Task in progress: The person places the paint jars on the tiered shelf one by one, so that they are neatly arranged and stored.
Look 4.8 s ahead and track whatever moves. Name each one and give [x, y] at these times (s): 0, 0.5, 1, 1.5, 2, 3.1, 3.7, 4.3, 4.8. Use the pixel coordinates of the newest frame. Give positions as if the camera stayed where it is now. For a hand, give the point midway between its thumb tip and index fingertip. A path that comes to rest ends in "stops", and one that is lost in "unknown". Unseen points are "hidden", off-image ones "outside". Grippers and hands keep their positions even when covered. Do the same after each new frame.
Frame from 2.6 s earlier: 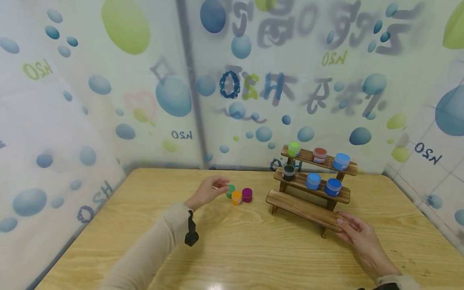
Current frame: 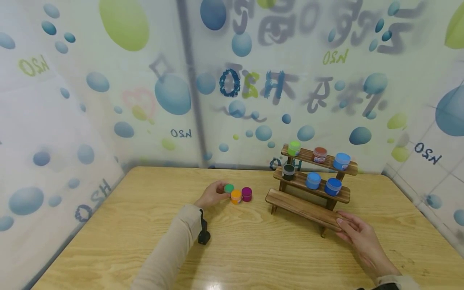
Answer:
dark green paint jar: [229, 191] [228, 191] [228, 191] [227, 191] [226, 190] [234, 193] [254, 203] [283, 210] [307, 213]
left hand: [226, 191] [225, 190] [226, 191] [225, 191] [223, 189] [233, 193] [253, 204] [281, 211] [306, 214]

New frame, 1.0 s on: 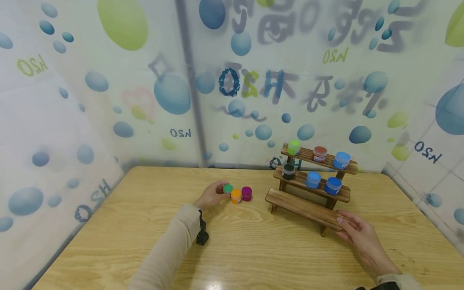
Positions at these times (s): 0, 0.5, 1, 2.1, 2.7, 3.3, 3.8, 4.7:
dark green paint jar: [228, 191] [227, 191] [226, 189] [234, 192] [254, 202] [283, 209] [307, 212] [321, 208]
left hand: [226, 190] [225, 191] [223, 189] [233, 193] [253, 204] [281, 211] [306, 213] [319, 208]

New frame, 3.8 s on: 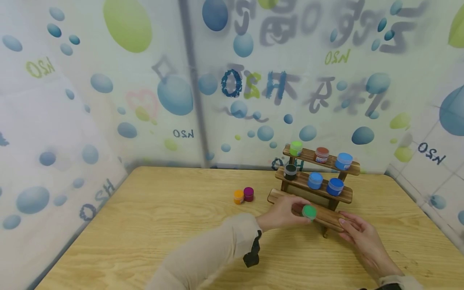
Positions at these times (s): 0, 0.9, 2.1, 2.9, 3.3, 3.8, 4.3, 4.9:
dark green paint jar: [309, 213] [323, 208] [327, 212] stops
left hand: [307, 214] [321, 209] [326, 213] [323, 213] [311, 210] [288, 210] [265, 206] [241, 193]

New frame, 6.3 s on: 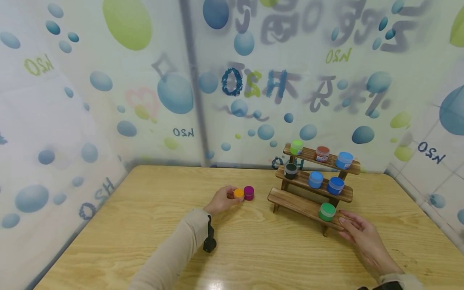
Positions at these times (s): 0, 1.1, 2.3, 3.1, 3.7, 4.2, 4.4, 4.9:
orange paint jar: [239, 195] [237, 194] [250, 195] [280, 203] [295, 200] [303, 199] [305, 200] [308, 202]
left hand: [236, 196] [237, 195] [250, 196] [279, 206] [295, 202] [302, 201] [304, 201] [307, 203]

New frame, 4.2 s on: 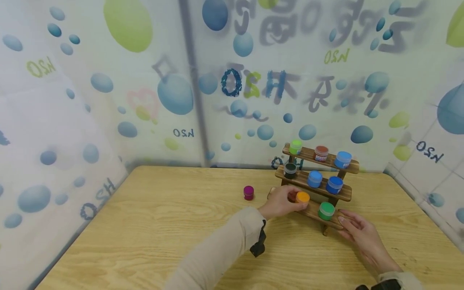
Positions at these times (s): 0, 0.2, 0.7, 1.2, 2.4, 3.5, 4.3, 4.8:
left hand: [301, 200] [303, 200] [307, 203] [305, 204] [298, 201] [254, 184] [247, 188] [247, 191]

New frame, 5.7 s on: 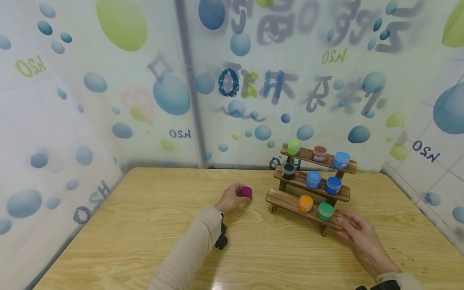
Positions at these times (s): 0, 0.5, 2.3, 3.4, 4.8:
purple paint jar: [246, 193] [249, 192] [274, 191] [280, 194] [282, 195]
left hand: [245, 194] [247, 193] [272, 191] [277, 194] [280, 196]

